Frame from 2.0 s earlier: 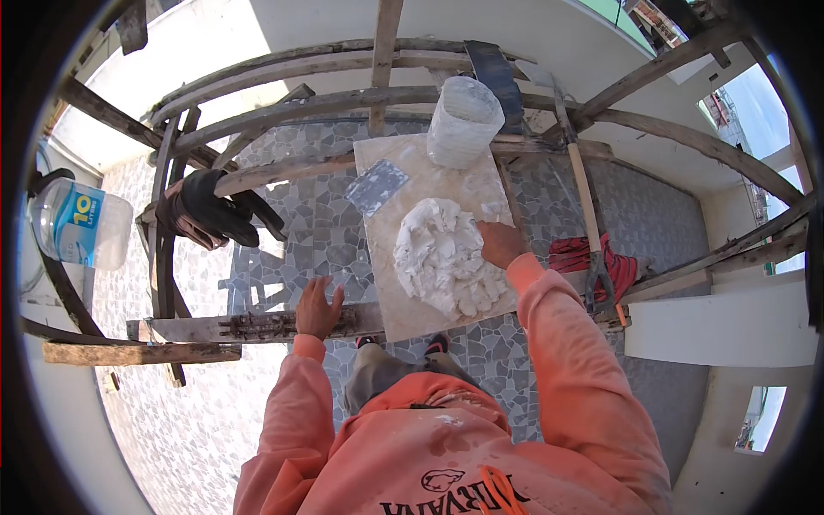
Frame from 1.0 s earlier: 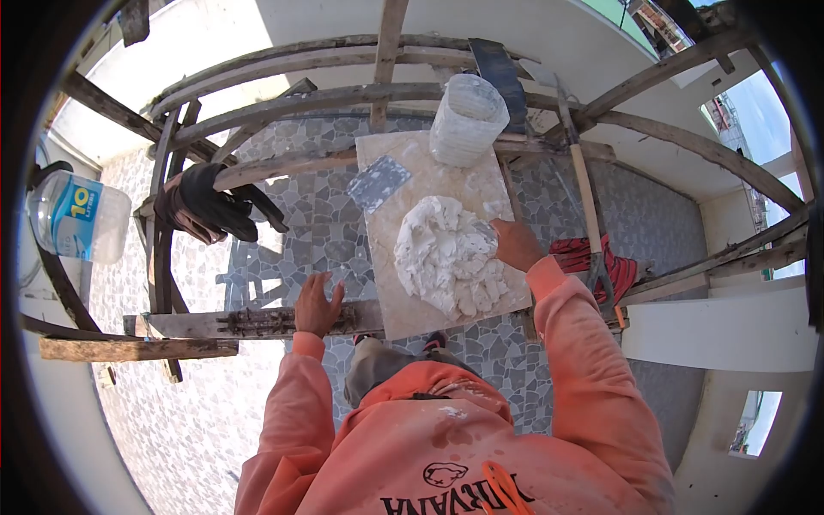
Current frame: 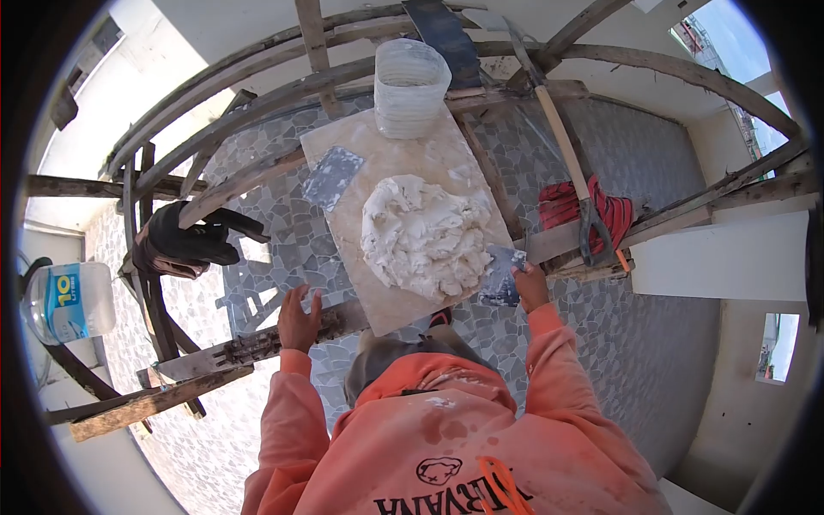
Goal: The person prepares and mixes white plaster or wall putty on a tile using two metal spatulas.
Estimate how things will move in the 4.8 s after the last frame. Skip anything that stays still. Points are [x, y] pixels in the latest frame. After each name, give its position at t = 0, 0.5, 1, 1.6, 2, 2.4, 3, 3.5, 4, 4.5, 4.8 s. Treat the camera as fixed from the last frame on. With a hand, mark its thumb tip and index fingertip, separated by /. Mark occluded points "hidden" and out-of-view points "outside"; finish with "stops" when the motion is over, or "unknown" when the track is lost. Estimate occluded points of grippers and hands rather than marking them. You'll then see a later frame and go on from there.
rectangular metal spatula: [502, 276] [475, 245] [454, 212] [492, 204] [456, 196] [430, 225] [504, 267] [470, 221] [493, 228] [477, 238] [492, 240]
mound of white putty: [425, 239] [420, 237] [414, 236] stops
right hand: [515, 269]/[515, 267] [477, 225]/[482, 225] [461, 207]/[467, 200] [498, 191]/[503, 182] [466, 201]/[468, 197] [419, 248]/[420, 241] [518, 260]/[519, 266] [474, 210]/[478, 208] [492, 239]/[491, 219] [486, 252]/[482, 240] [485, 260]/[479, 247]

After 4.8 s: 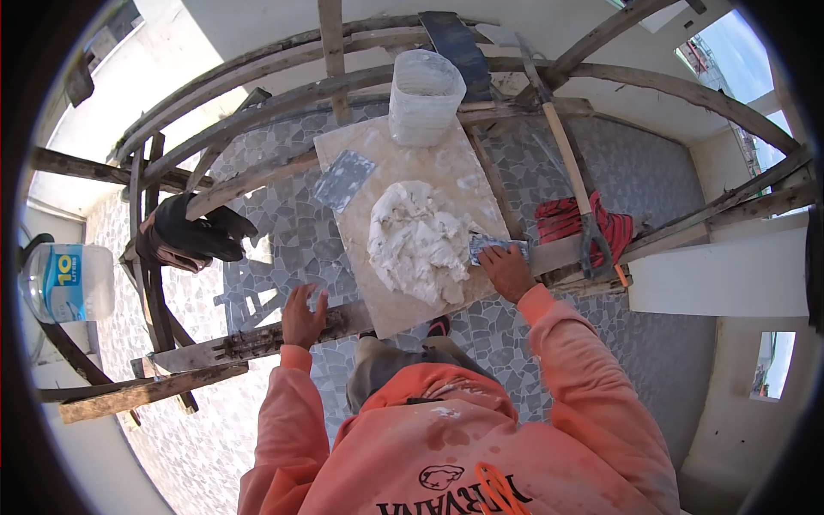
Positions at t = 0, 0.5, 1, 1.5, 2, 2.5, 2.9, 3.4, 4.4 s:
rectangular metal spatula: [497, 248] [500, 264] [499, 231] [481, 224] [476, 205] [485, 197] [484, 202] [462, 180] [453, 179]
left hand: [321, 294]/[313, 288] [323, 293]/[315, 287] [324, 295]/[314, 290] [323, 295]/[313, 290] [297, 313]/[287, 305] [422, 426]/[419, 426] [447, 435]/[448, 438] [484, 429]/[486, 432] [490, 426]/[493, 427]
right hand: [489, 267]/[484, 255] [496, 281]/[490, 266] [489, 251]/[483, 237] [480, 247]/[473, 236] [481, 220]/[469, 216] [493, 217]/[482, 214] [494, 218]/[479, 217] [474, 191]/[463, 195] [461, 197]/[453, 197]

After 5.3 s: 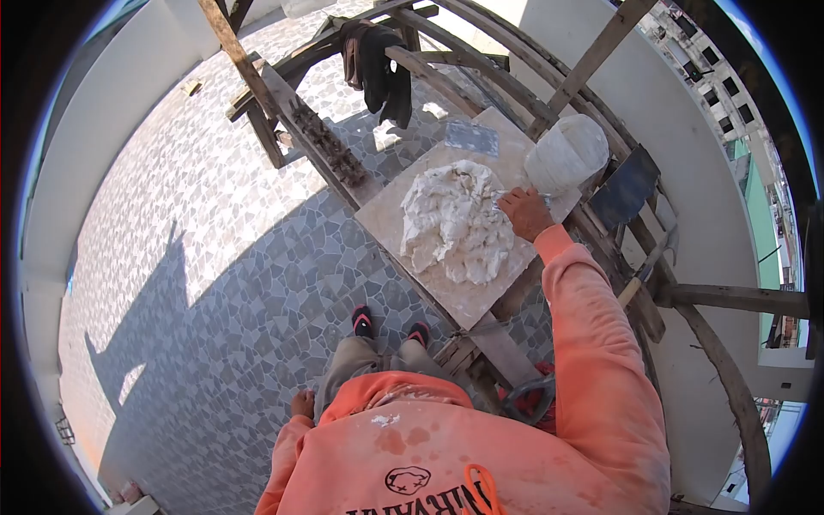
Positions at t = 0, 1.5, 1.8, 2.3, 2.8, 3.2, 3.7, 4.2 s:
rectangular metal spatula: [518, 200] [495, 221] [498, 232] [523, 222] [534, 261] [512, 249] [457, 210] [506, 304]
left hand: [310, 388]/[311, 394] [310, 374]/[311, 382] [309, 368]/[309, 375] [312, 365]/[311, 372] [305, 360]/[307, 366] [311, 369]/[313, 375] [309, 353]/[312, 359] [302, 342]/[304, 348]
right hand: [516, 217]/[503, 206] [487, 243]/[479, 233] [489, 251]/[483, 245] [522, 240]/[516, 227] [544, 253]/[556, 251] [514, 234]/[513, 235] [448, 226]/[454, 219] [521, 303]/[518, 304]

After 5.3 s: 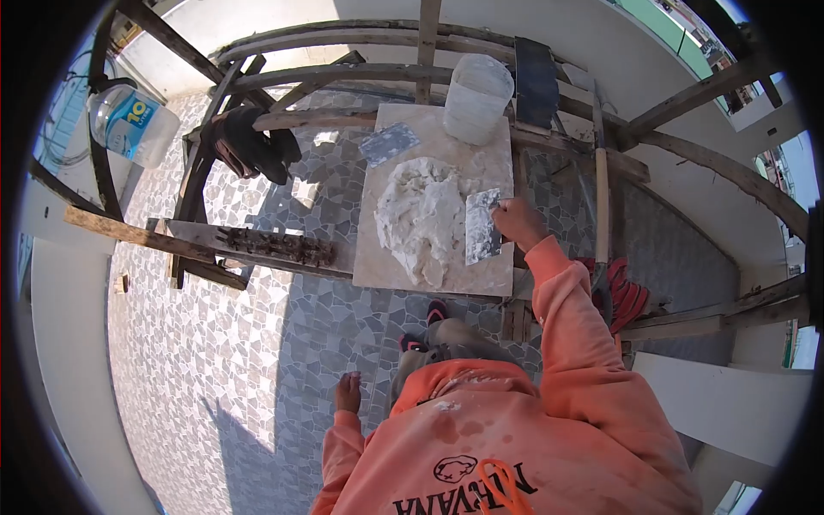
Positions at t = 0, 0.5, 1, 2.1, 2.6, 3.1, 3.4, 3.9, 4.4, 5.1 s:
rectangular metal spatula: [483, 225] [459, 294] [438, 265] [470, 280] [455, 225] [449, 202] [410, 298] [427, 239] [446, 229] [412, 214]
rectangular metal spatula: [389, 143] [389, 143] [389, 143] [370, 121] [426, 163] [448, 182] [428, 159] [429, 174] [414, 188] [375, 144]
mound of white putty: [420, 219] [420, 219] [427, 218] [425, 210] [418, 189] [396, 117] [396, 117] [396, 117] [396, 117] [378, 115]
left hand: [353, 374]/[356, 375] [333, 210]/[337, 209] [375, 134]/[370, 115] [361, 119]/[359, 124] [418, 162]/[412, 160] [436, 185]/[431, 184] [414, 157]/[417, 153] [404, 168]/[412, 167] [400, 182]/[403, 179] [370, 139]/[371, 143]
right hand: [493, 215]/[494, 223] [472, 297]/[474, 303] [443, 263]/[438, 266] [483, 286]/[483, 287] [464, 223]/[467, 229] [462, 211]/[463, 221] [414, 308]/[421, 308] [431, 241]/[433, 235] [433, 238]/[446, 236] [402, 232]/[413, 224]

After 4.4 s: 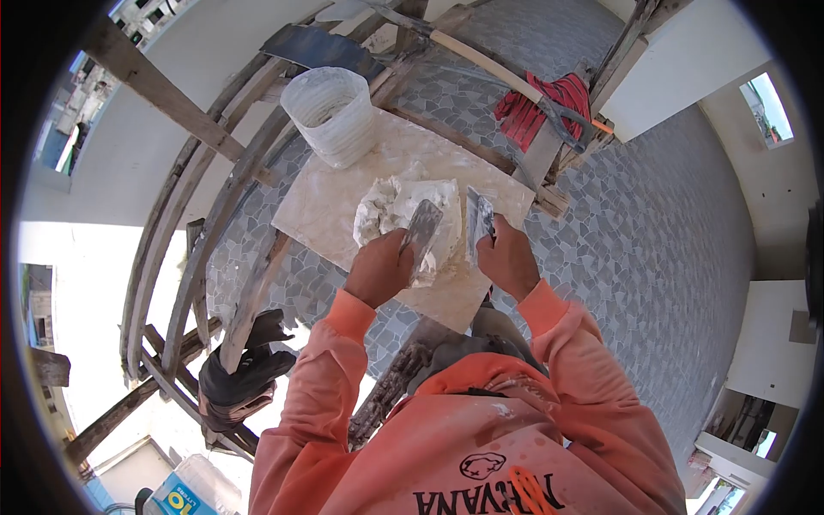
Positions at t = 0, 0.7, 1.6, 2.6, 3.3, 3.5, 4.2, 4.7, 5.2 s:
rectangular metal spatula: [479, 225] [446, 251] [442, 204] [420, 165] [451, 208] [366, 198] [360, 218] [422, 208] [336, 231]
rectangular metal spatula: [421, 236] [347, 254] [358, 285] [409, 300] [452, 317] [461, 334] [486, 323] [482, 321] [496, 334]
mound of white putty: [406, 225] [390, 242] [399, 252] [413, 220] [433, 255] [430, 255] [422, 242] [438, 252] [441, 254]
left hand: [409, 247]/[402, 242] [341, 258]/[340, 258] [352, 294]/[350, 292] [409, 311]/[410, 312] [455, 325]/[453, 324] [466, 343]/[464, 340] [493, 331]/[490, 333] [487, 329]/[479, 331] [503, 343]/[495, 343]
right hand: [485, 242]/[484, 229] [461, 270]/[458, 254] [460, 216]/[447, 207] [412, 160]/[407, 159] [470, 205]/[456, 210] [383, 178]/[362, 185] [353, 216]/[350, 226] [453, 204]/[440, 212] [323, 221]/[313, 237]

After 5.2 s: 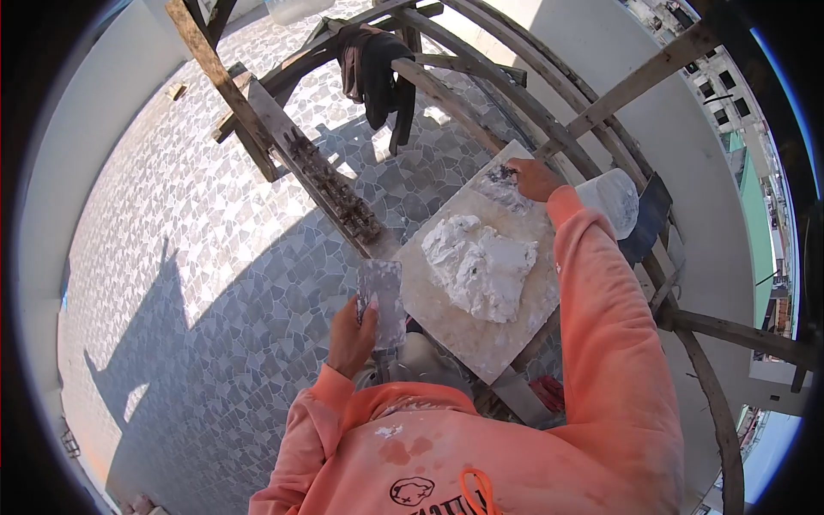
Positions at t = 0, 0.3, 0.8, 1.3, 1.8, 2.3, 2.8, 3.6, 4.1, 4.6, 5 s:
rectangular metal spatula: [506, 188] [461, 202] [475, 231] [508, 271] [437, 207] [423, 259] [497, 276] [538, 283] [555, 290] [549, 314] [565, 312]
rectangular metal spatula: [381, 303] [361, 319] [383, 303] [387, 290] [357, 317] [357, 322] [399, 295] [477, 274] [556, 279] [536, 274] [542, 274]
mound of white putty: [478, 265] [474, 265] [483, 272] [477, 271] [475, 274] [479, 272] [484, 273] [503, 293] [508, 285] stops
left hand: [373, 306]/[370, 301] [351, 323]/[352, 320] [374, 306]/[370, 304] [379, 291]/[375, 293] [349, 320]/[347, 318] [349, 327]/[347, 325] [391, 297]/[387, 296] [472, 283]/[465, 272] [538, 311]/[537, 297] [523, 288]/[515, 280] [526, 287]/[523, 276]
right hand: [519, 179]/[506, 167] [462, 185]/[449, 183] [491, 232]/[476, 230] [520, 294]/[513, 285] [440, 188]/[426, 187] [428, 238]/[419, 246] [498, 307]/[494, 297] [551, 294]/[551, 296] [548, 301]/[544, 301] [558, 322]/[554, 328] [573, 322]/[569, 328]

